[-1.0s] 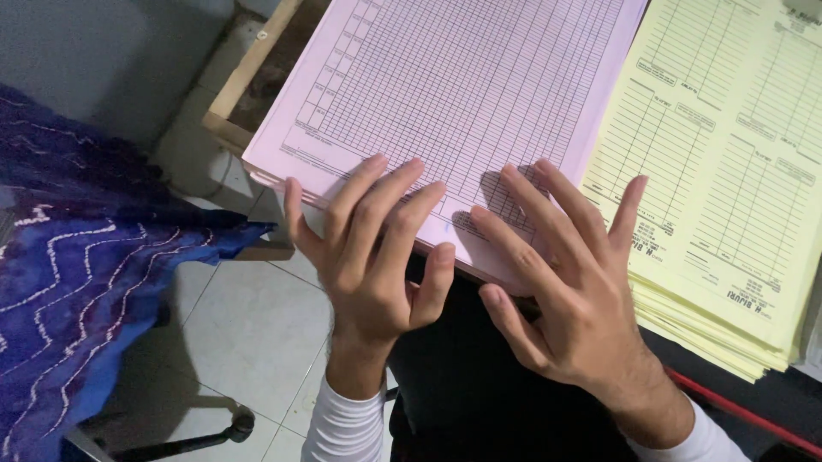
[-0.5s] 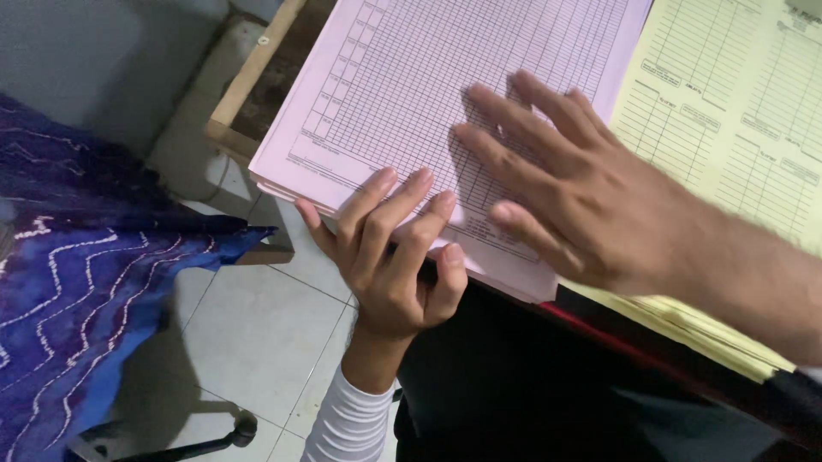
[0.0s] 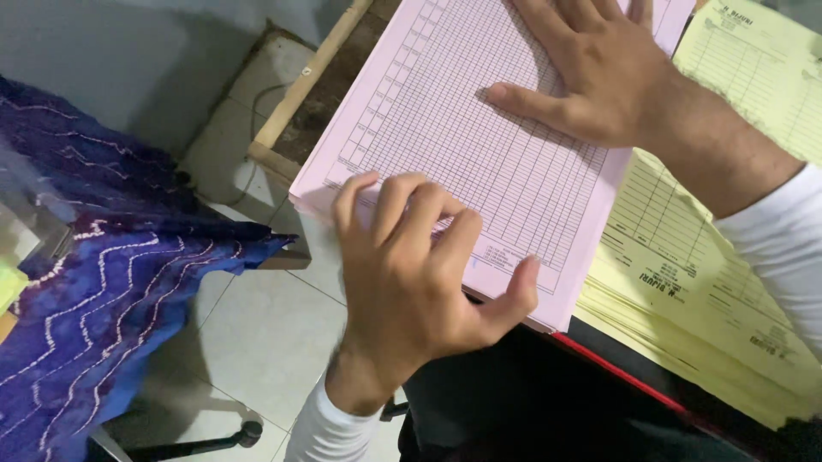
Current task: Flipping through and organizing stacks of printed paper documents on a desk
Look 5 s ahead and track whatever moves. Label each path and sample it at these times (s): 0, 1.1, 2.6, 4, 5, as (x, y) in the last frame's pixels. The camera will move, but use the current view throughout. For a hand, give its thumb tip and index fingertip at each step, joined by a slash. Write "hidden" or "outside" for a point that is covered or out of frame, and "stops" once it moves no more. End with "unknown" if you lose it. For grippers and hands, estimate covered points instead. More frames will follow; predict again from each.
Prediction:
left hand: (534, 259)/(468, 235) (508, 272)/(490, 183) outside outside (806, 352)/(790, 335)
right hand: (495, 97)/outside (525, 241)/(492, 133) outside outside outside

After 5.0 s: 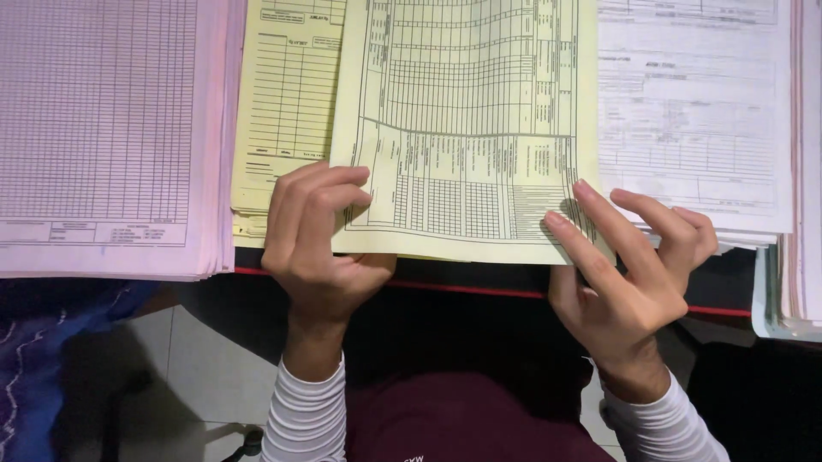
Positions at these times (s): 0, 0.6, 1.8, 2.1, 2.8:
yellow printed form sheet with grid tables: (467, 113) (401, 103) (360, 67) (358, 74) (369, 84)
left hand: (376, 209)/(363, 200) (375, 204)/(392, 210) (362, 194)/(352, 175) (367, 184)/(352, 172) (372, 186)/(357, 169)
right hand: (584, 221)/(546, 224) (501, 203)/(476, 210) (481, 191)/(451, 183) (472, 194)/(453, 193) (537, 238)/(520, 235)

